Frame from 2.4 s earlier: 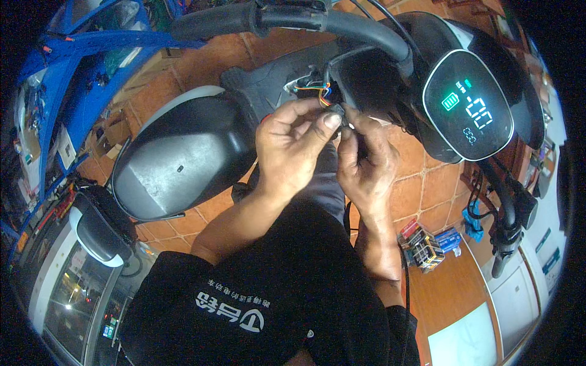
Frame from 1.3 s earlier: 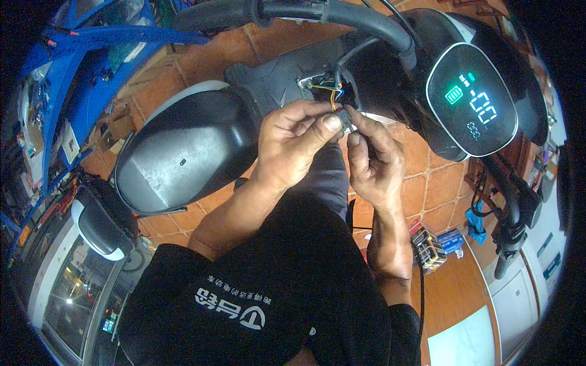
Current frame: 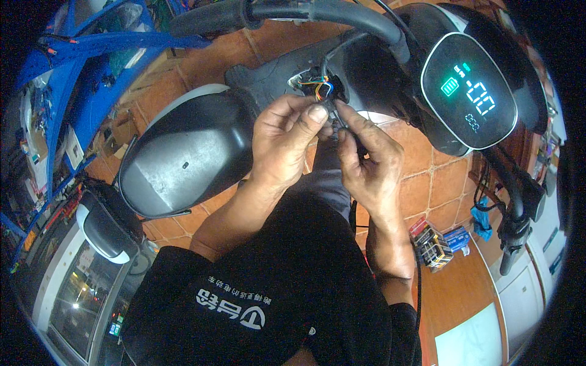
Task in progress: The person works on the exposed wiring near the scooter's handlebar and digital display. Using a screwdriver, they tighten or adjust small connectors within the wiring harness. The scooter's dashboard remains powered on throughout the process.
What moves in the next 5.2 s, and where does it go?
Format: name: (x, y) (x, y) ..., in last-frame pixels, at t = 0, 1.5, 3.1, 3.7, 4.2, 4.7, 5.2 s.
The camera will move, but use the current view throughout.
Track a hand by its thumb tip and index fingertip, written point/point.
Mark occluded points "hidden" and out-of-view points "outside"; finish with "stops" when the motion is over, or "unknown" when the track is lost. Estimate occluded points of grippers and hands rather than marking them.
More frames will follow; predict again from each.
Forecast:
screwdriver with clear handle: (355, 139) (366, 146) (361, 145) (362, 144) (357, 142) (362, 141) (361, 139)
multicolored wiring harness: (324, 91) (335, 99) (331, 95) stops
small black switch connector body: (331, 114) (340, 125) (337, 121) (337, 122) (337, 118) stops
left hand: (319, 111)/(320, 105) (330, 128)/(336, 117) (326, 116)/(330, 105) (326, 118)/(333, 107) (330, 114)/(331, 106) (334, 116)/(333, 109) (334, 116)/(333, 107)

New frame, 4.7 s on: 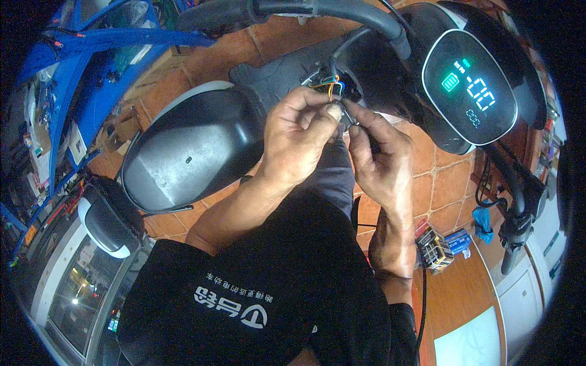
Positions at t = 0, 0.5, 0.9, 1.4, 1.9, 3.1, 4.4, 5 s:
screwdriver with clear handle: (364, 135) (363, 132) (367, 129) (371, 126) (373, 129) (338, 161) (359, 112) hidden
multicolored wiring harness: (335, 88) (335, 88) (338, 89) (337, 88) (329, 86) (325, 84) (321, 73) (332, 79)
small black switch connector body: (343, 113) (344, 111) (346, 115) (340, 113) (335, 110) (328, 104) (319, 90) (315, 99)
left hand: (337, 109)/(336, 102) (337, 109)/(336, 101) (337, 115)/(342, 109) (330, 109)/(341, 103) (328, 112)/(331, 97) (324, 109)/(320, 101) (311, 92)/(305, 79) (297, 87)/(302, 85)
right hand: (353, 130)/(348, 105) (352, 124)/(350, 102) (355, 130)/(348, 112) (349, 122)/(351, 102) (346, 119)/(354, 114) (335, 104)/(334, 106) (340, 100)/(336, 90) (318, 114)/(329, 98)

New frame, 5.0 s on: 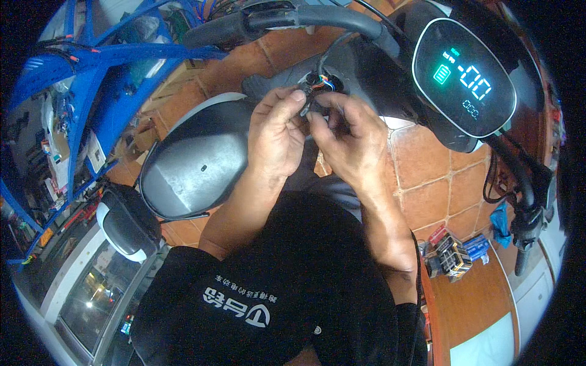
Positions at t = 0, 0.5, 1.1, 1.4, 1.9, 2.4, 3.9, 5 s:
screwdriver with clear handle: hidden hidden hidden (277, 167) (274, 163) (269, 156) (263, 194) (262, 202)
multicolored wiring harness: (323, 83) (309, 80) (301, 71) (312, 65) (308, 70) stops
small black switch connector body: (310, 103) (261, 134) (234, 152) (246, 147) (245, 155) (242, 168) (218, 167) (211, 187)
small black plastic switch cap: hidden hidden hidden hidden hidden hidden (235, 164) (245, 174)
left hand: (293, 94)/(298, 92) (301, 87)/(303, 85) (324, 73)/(322, 74) (336, 75)/(331, 70) (278, 104)/(279, 96) (230, 173)/(234, 163) (215, 176)/(213, 169) (216, 200)/(207, 180)
right hand: (315, 118)/(323, 101) (266, 150)/(267, 135) (234, 156)/(233, 148) (249, 152)/(248, 143) (296, 147)/(295, 135) (250, 170)/(244, 158) (240, 162)/(243, 163) (246, 174)/(249, 168)

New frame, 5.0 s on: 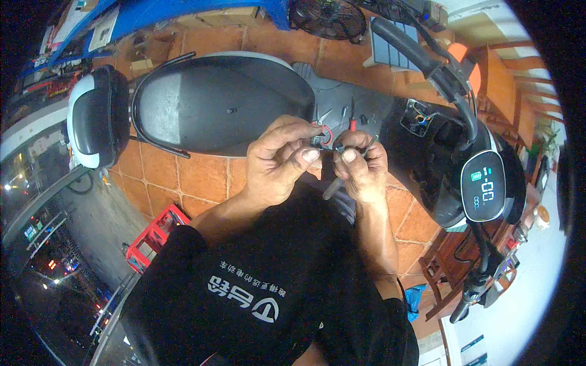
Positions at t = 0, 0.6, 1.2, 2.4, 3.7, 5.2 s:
screwdriver with clear handle: (339, 181) (341, 186) (350, 179) (280, 112) (313, 229) (273, 276)
small black switch connector body: (318, 140) (325, 140) (328, 143) (212, 161) (206, 163) (223, 179)
small black plastic switch cap: (340, 149) (350, 146) (345, 154) (267, 117) hidden hidden
left hand: (313, 155)/(317, 131) (323, 154)/(324, 129) (323, 156)/(331, 130) (204, 166)/(212, 152) (183, 169)/(196, 143) (201, 195)/(225, 158)
right hand: (347, 151)/(341, 146) (362, 148)/(347, 147) (349, 156)/(349, 153) (268, 114)/(276, 113) (286, 213)/(288, 191) (240, 228)/(244, 234)

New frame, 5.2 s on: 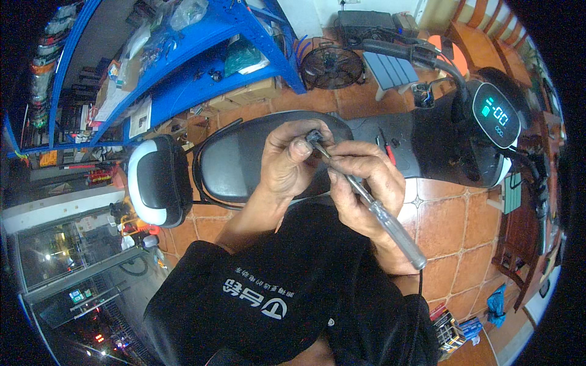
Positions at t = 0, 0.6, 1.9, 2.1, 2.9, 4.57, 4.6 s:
screwdriver with clear handle: (371, 203) (375, 207) (383, 207) (381, 211) (363, 218) (460, 179) (462, 181)
small black switch connector body: (313, 138) (316, 138) (319, 144) (321, 145) (318, 144) (379, 147) (382, 142)
left hand: (299, 153)/(311, 126) (304, 150)/(314, 126) (307, 154)/(318, 130) (309, 155)/(321, 132) (303, 146)/(318, 130) (386, 145)/(379, 152) (387, 139)/(380, 147)
right hand: (334, 170)/(339, 161) (336, 170)/(343, 162) (345, 171)/(354, 166) (345, 173)/(353, 168) (337, 184)/(335, 178) (436, 166)/(437, 167) (438, 168)/(440, 168)

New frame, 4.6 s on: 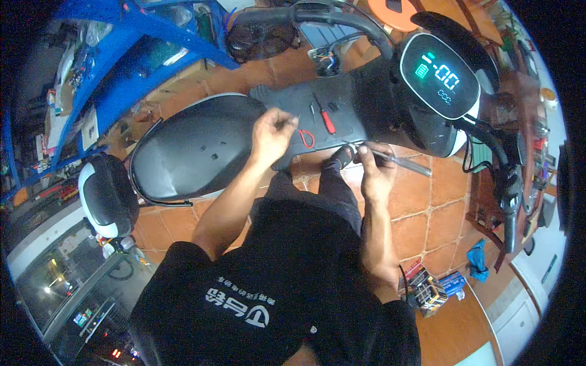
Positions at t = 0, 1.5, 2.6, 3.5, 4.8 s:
screwdriver with clear handle: (396, 160) (370, 118) (364, 118) (362, 121) (359, 123)
small black switch connector body: (289, 123) (320, 77) stops
left hand: (294, 118)/(289, 128) (312, 71)/(317, 69) (315, 76)/(321, 72) stops
right hand: (361, 146)/(365, 146) (347, 101)/(353, 98) (341, 100)/(348, 97) (336, 100)/(346, 98) (335, 103)/(344, 101)

